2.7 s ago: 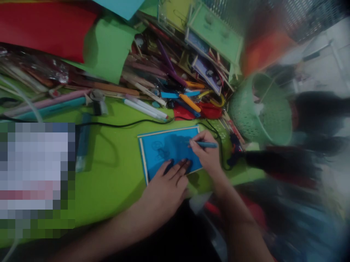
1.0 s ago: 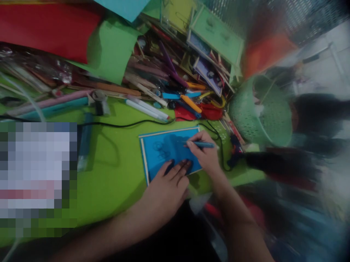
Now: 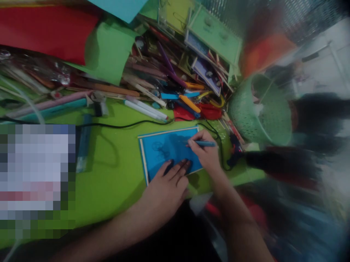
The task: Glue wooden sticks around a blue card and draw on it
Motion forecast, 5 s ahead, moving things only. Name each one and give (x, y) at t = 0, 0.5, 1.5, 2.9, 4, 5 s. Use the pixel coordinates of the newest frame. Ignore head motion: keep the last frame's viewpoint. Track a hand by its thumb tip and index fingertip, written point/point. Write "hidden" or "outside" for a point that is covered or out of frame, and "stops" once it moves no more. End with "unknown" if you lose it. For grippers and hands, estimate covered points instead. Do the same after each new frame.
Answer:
blue pen: (202, 143) (214, 142) (227, 146) (207, 154) stops
left hand: (188, 186)/(186, 181) (187, 185)/(187, 181) (154, 197)/(154, 191) (187, 198)/(183, 197) (185, 187)/(186, 185) (187, 186)/(185, 185)
right hand: (188, 141)/(192, 142) (200, 136)/(202, 137) (218, 144)/(218, 139) (196, 152)/(199, 152) (196, 152)/(200, 154) (194, 153)/(197, 154)

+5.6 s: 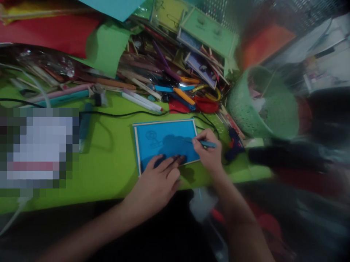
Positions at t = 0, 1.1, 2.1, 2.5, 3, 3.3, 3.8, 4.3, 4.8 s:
right hand: (195, 140)/(197, 143) (186, 146)/(189, 147) (197, 142)/(199, 145) (199, 138)/(202, 143) (194, 139)/(197, 142) (195, 139)/(198, 142) (195, 139)/(198, 142) (197, 138)/(199, 140) (187, 144)/(191, 144)

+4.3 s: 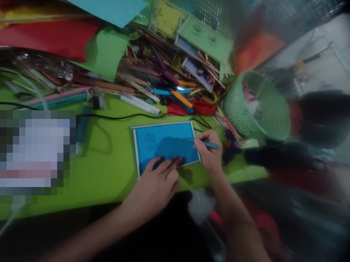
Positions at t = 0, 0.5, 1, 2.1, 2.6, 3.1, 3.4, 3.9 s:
blue pen: (206, 143) (197, 147) (196, 148) (195, 150) (207, 144) stops
right hand: (195, 140)/(197, 142) (186, 146)/(190, 146) (184, 147)/(187, 146) (185, 149)/(188, 150) (197, 141)/(200, 144) stops

